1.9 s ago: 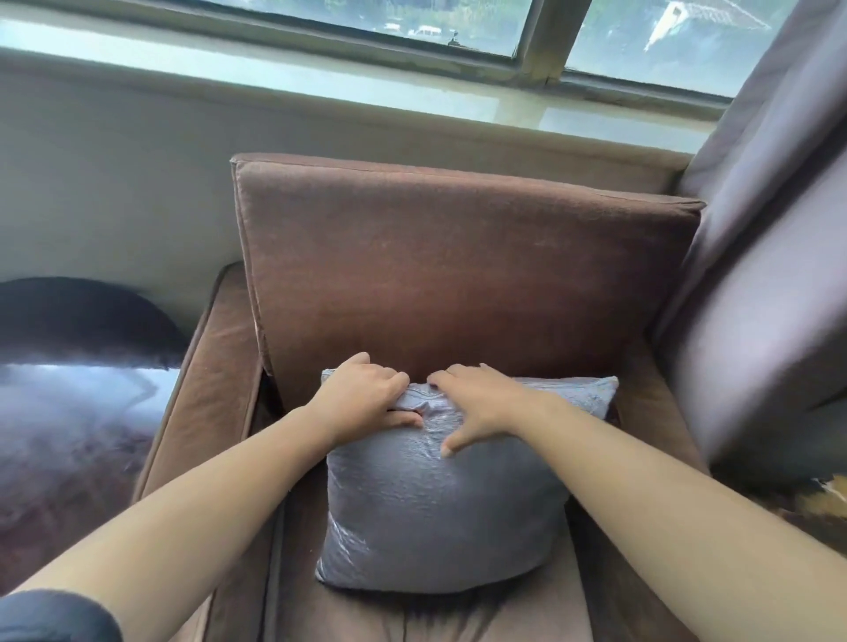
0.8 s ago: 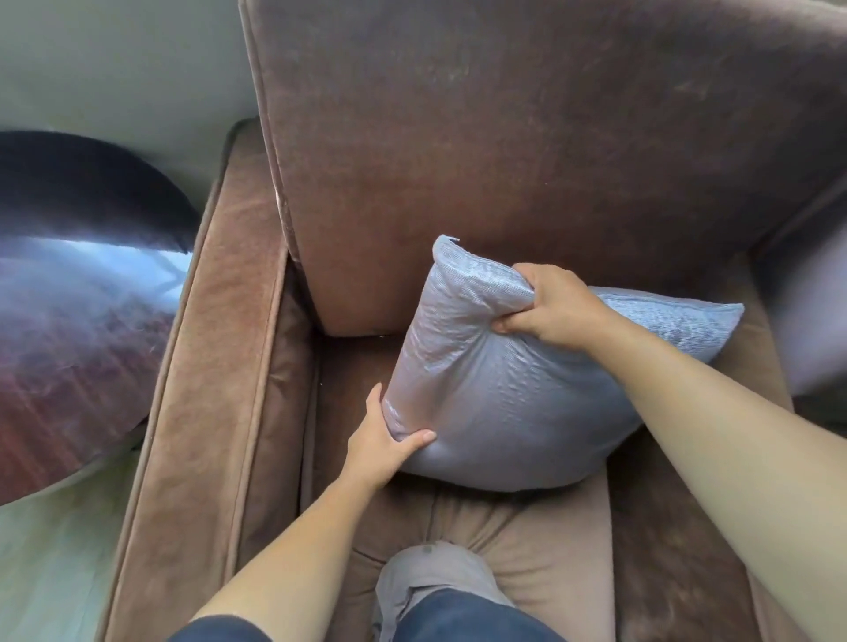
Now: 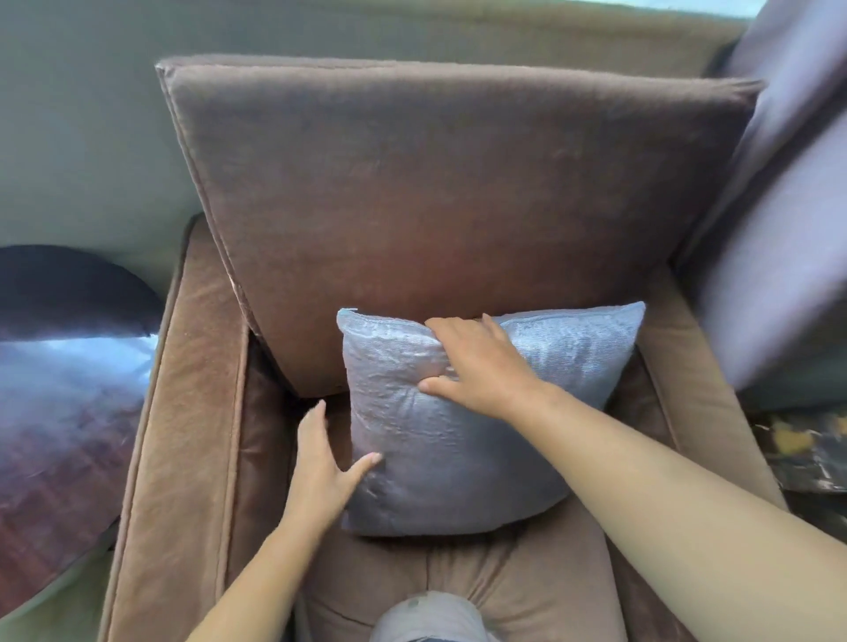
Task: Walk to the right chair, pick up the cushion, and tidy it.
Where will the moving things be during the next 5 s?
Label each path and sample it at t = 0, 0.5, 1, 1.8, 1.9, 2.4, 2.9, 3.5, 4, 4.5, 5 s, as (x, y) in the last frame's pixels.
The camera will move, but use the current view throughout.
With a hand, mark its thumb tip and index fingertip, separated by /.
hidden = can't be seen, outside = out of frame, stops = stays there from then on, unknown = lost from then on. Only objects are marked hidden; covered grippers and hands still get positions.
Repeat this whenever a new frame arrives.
silver-gray square cushion: (470, 421) (476, 422) (478, 429) (437, 424) (437, 417) (474, 409) (454, 392) (492, 407) (476, 415) (466, 411) (467, 415)
left hand: (380, 454)/(320, 404) (538, 351)/(521, 281) (609, 376)/(564, 346) (544, 366)/(501, 344) (572, 360)/(528, 334) (589, 366)/(537, 342) (610, 313)/(561, 297) (540, 362)/(525, 296) (427, 383)/(373, 333) (419, 375)/(369, 324) (317, 338)/(328, 334)
right hand: (419, 380)/(428, 327) (535, 364)/(595, 304) (580, 404)/(619, 370) (537, 492)/(548, 438) (548, 507)/(556, 462) (546, 434)/(561, 361) (546, 472)/(551, 435) (586, 325)/(612, 275) (550, 374)/(563, 315) (549, 353)/(576, 320) (614, 324)/(606, 326)

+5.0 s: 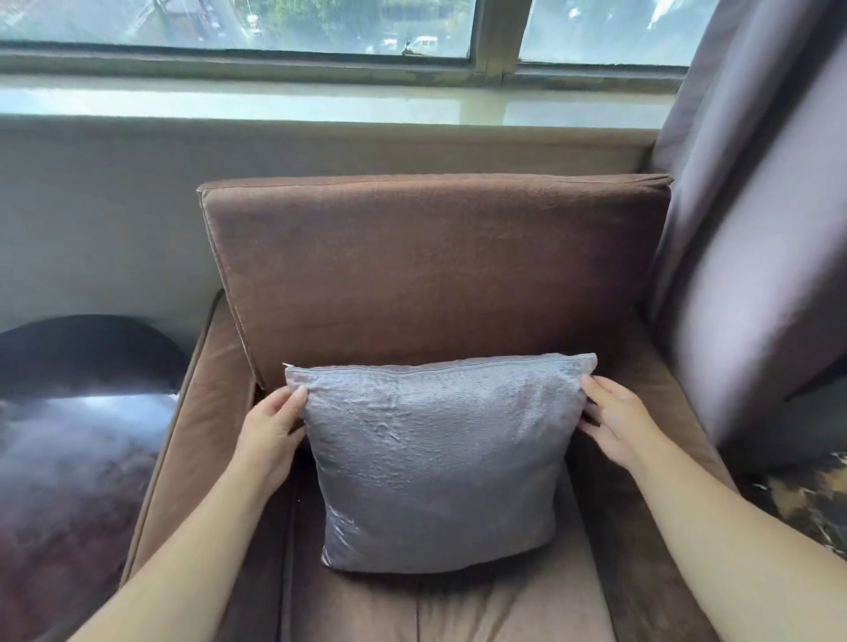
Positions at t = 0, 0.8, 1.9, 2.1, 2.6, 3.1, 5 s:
silver-gray square cushion: (439, 463) (441, 467) (437, 442) (437, 441) (440, 445) (427, 448) (428, 444)
left hand: (308, 391)/(317, 387) (295, 385)/(299, 392) (321, 572)/(323, 561) (321, 576)/(322, 572) (323, 573)/(327, 567) (412, 543)/(378, 545) (583, 373)/(549, 354)
right hand: (577, 379)/(569, 380) (593, 382)/(615, 404) (313, 371)/(340, 378) (325, 361)/(350, 371) (316, 365)/(339, 377) (448, 401)/(471, 359) (542, 539)/(521, 540)

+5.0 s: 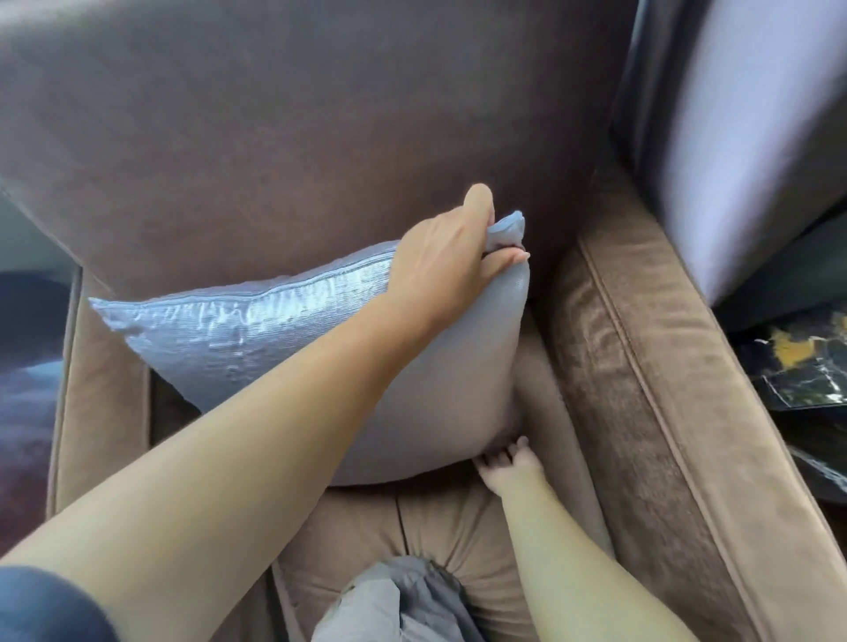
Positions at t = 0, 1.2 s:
silver-gray square cushion: (364, 360) (360, 385)
left hand: (525, 241)/(477, 222) (281, 355)/(215, 292)
right hand: (516, 433)/(498, 435) (431, 316)/(463, 225)

